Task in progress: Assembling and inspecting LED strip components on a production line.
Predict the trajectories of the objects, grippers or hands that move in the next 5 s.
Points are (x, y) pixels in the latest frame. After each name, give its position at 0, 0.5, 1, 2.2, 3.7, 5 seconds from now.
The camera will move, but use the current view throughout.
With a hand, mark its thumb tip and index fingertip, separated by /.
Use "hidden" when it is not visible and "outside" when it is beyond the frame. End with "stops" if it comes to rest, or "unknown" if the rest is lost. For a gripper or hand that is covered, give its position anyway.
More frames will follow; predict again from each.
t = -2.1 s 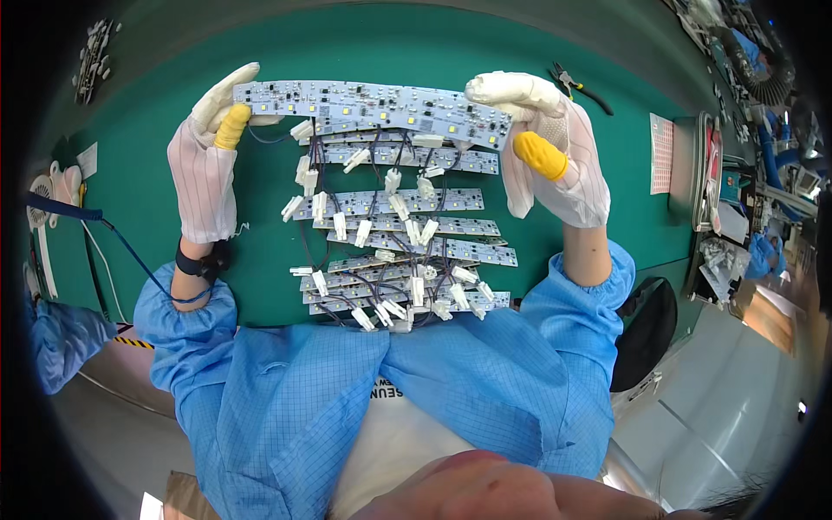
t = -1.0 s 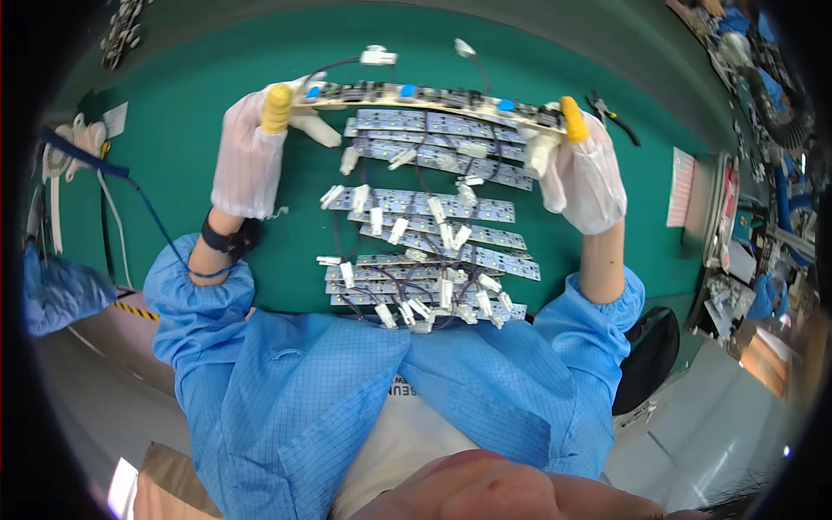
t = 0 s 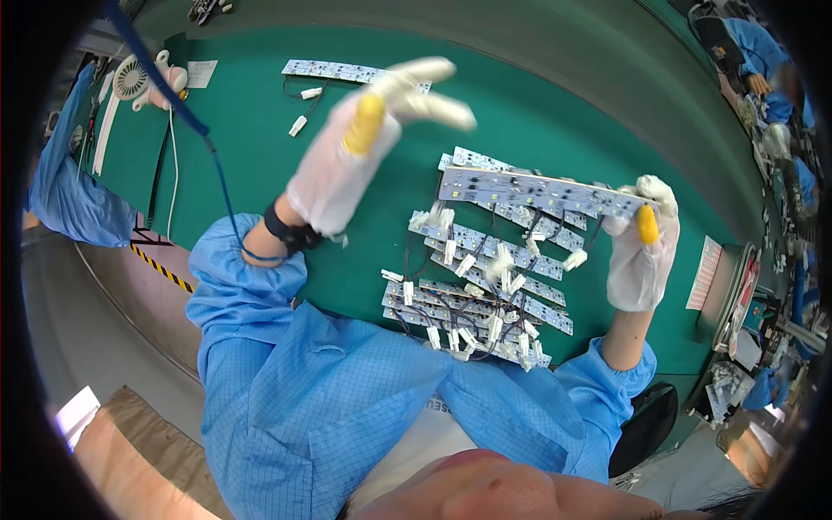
white LED circuit strip with wires: (546, 192) (529, 167) (524, 164) (522, 164) (522, 162) (507, 155)
left hand: (410, 116)/(442, 70) (446, 186)/(456, 129) (428, 158)/(438, 107) (406, 139)/(408, 98) (422, 121)/(428, 87) (399, 108)/(406, 105)
right hand: (643, 216)/(640, 185) (651, 221)/(626, 164) (649, 230)/(619, 174) (644, 219)/(615, 169) (651, 251)/(609, 170) (627, 221)/(595, 186)

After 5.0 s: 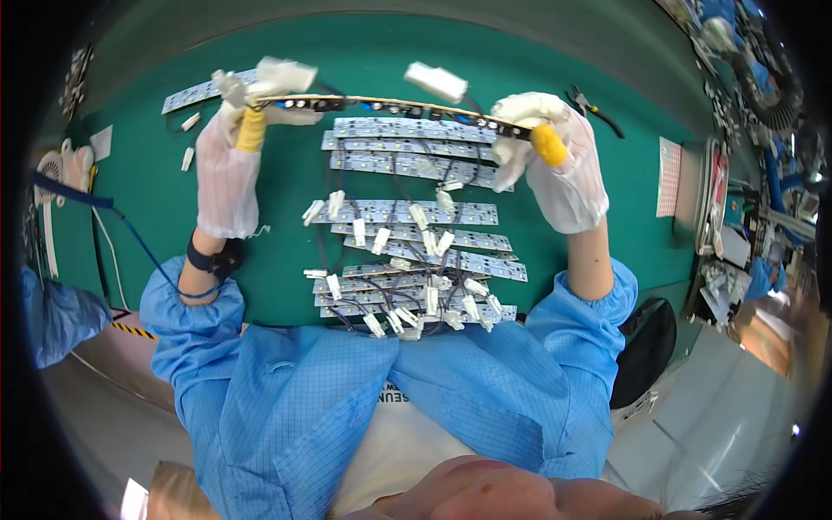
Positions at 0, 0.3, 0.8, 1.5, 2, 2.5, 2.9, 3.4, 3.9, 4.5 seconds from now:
white LED circuit strip with wires: (390, 107) (398, 118) (367, 101) (229, 87) stops
white LED circuit strip with wires: (416, 129) (416, 129) (416, 129) (431, 126) (415, 132) (412, 117) (405, 119) (409, 117) (399, 117) (394, 107)
left hand: (265, 102)/(278, 95) (250, 109)/(289, 107) (258, 90)/(282, 64) (205, 66)/(193, 33) (332, 167)/(326, 108) (324, 170)/(319, 109) (293, 150)/(294, 95) (280, 123)/(285, 86) (295, 158)/(297, 98) (293, 137)/(292, 80)
right hand: (543, 137)/(502, 109) (553, 123)/(501, 128) (516, 137)/(490, 91) (494, 151)/(492, 119) (513, 143)/(514, 80) (570, 133)/(529, 84) (553, 134)/(524, 93) (581, 160)/(510, 97) (553, 131)/(519, 91) (535, 125)/(514, 91)

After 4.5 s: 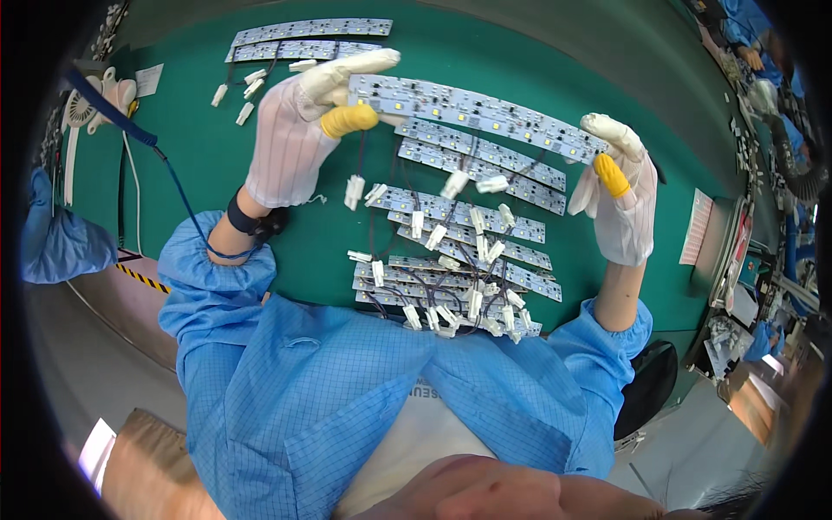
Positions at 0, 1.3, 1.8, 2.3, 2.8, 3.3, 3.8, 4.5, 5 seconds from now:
white LED circuit strip with wires: (481, 112) (474, 118) (487, 117) (488, 110) (439, 78) (258, 85) stops
white LED circuit strip with wires: (484, 149) (484, 149) (484, 149) (484, 149) (484, 149) (484, 149) (484, 149) (488, 131) (481, 127)
left hand: (381, 116)/(382, 58) (367, 90)/(360, 50) (364, 107)/(371, 93) (343, 85)/(355, 71) (309, 37)/(333, 20) (308, 47)/outside (333, 85)/(333, 7) (392, 158)/(396, 96) (390, 137)/(396, 85)
right hand: (606, 161)/(586, 122) (598, 187)/(566, 130) (615, 166)/(575, 134) (623, 167)/(569, 142) (583, 164)/(565, 116) (582, 157)/(565, 120) (560, 186)/(558, 146) (610, 156)/(589, 128) (617, 166)/(596, 132)

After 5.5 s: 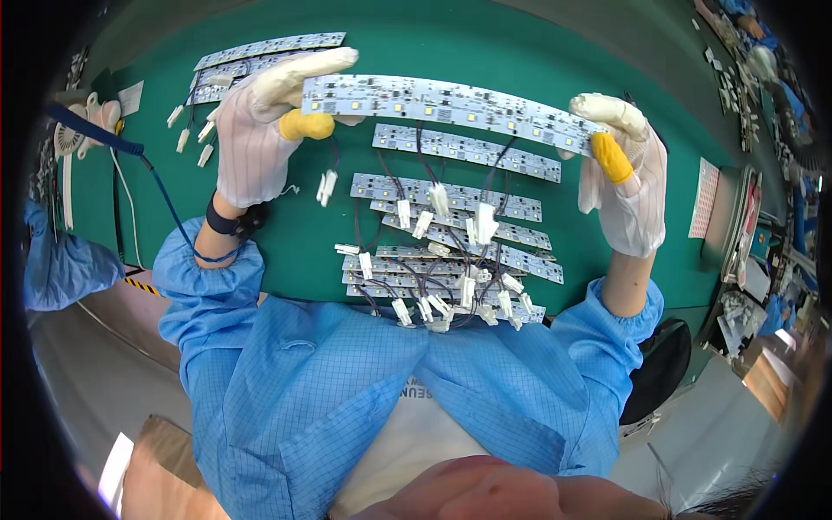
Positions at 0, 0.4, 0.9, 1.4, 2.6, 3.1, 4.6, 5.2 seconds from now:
white LED circuit strip with wires: (455, 104) (460, 100) (454, 99) (459, 90) (453, 93) (473, 89) (285, 28) (285, 28)
white LED circuit strip with wires: (468, 148) (468, 148) (468, 148) (468, 148) (468, 148) (468, 148) (466, 153) (478, 111)
left hand: (333, 117)/(339, 52) (331, 85)/(336, 39) (326, 102)/(328, 46) (341, 99)/(334, 49) (335, 108)/(352, 48) (333, 82)/(334, 62) (335, 88)/(346, 36) (376, 152)/(372, 84)
right hand: (601, 134)/(578, 105) (604, 147)/(572, 105) (615, 151)/(574, 99) (599, 137)/(576, 95) (602, 124)/(565, 82) (625, 143)/(575, 110) (554, 178)/(540, 133) (604, 122)/(576, 95)

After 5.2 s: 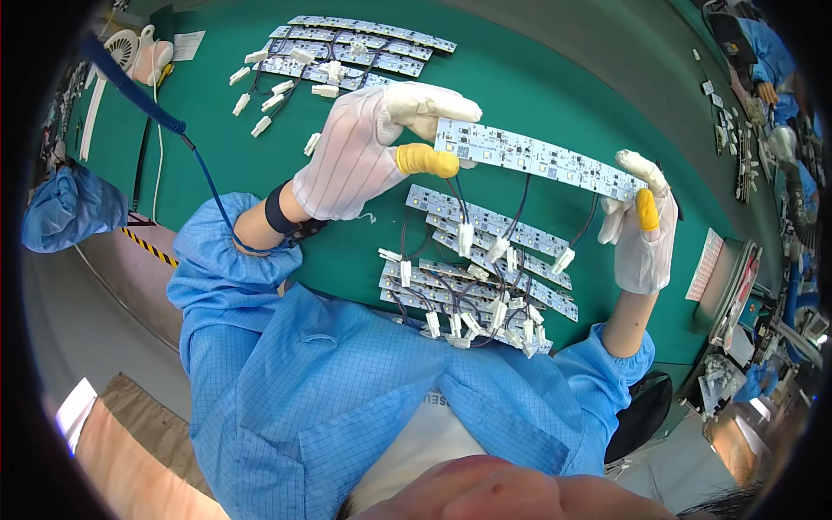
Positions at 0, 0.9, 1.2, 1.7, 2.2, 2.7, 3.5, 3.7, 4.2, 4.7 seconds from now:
white LED circuit strip with wires: (543, 159) (542, 151) (540, 152) (534, 153) (537, 148) (533, 151) (539, 139) (528, 137) (525, 134) (513, 133)
left hand: (449, 173)/(455, 110) (441, 154)/(444, 98) (449, 157)/(466, 103) (425, 131)/(434, 77) (433, 104)/(428, 75) (433, 149)/(453, 93) (444, 119)/(454, 73) (422, 91)/(419, 59) (425, 102)/(443, 90) (408, 74)/(422, 67)
right hand: (639, 189)/(620, 160) (651, 206)/(622, 156) (655, 228)/(623, 157) (640, 210)/(621, 164) (660, 223)/(622, 167) (659, 212)/(629, 159) (656, 224)/(620, 156) (648, 235)/(611, 162) (656, 217)/(613, 158) (649, 201)/(602, 176)

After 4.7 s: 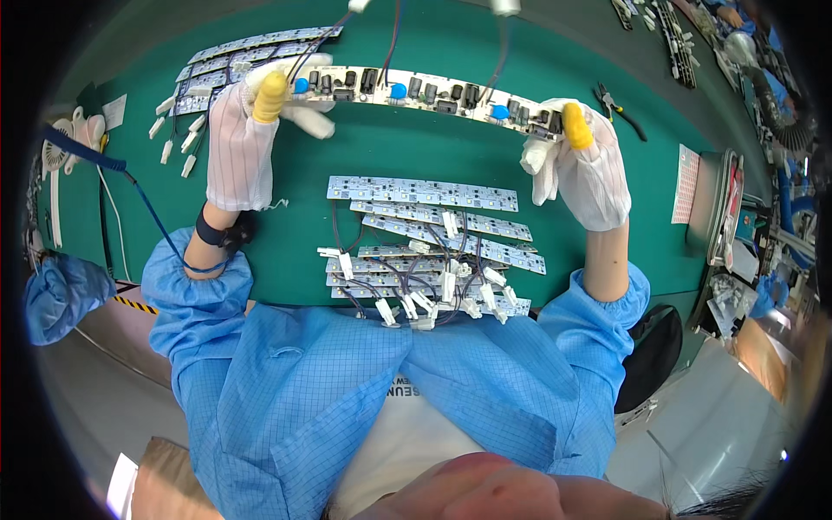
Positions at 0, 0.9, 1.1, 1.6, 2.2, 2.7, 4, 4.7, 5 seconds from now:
white LED circuit strip with wires: (426, 95) (439, 94) (440, 87) (269, 23) stops
white LED circuit strip with wires: (424, 192) (424, 192) (424, 192) (424, 192) (440, 136) (445, 106) (438, 102) (435, 95) (436, 102)
left hand: (292, 72)/(313, 59) (310, 117)/(323, 74) (318, 93)/(342, 61) (194, 27)/(207, 7) (277, 92)/(368, 54) (360, 145)/(356, 84) (311, 102)/(309, 54) (310, 101)/(310, 49) (347, 123)/(348, 64)
right hand: (588, 124)/(534, 113) (580, 106)/(534, 108) (569, 110)/(533, 100) (507, 190)/(494, 128) (591, 138)/(559, 105) (593, 126)/(557, 84) (571, 131)/(549, 97) (579, 131)/(548, 92) (575, 121)/(553, 93)

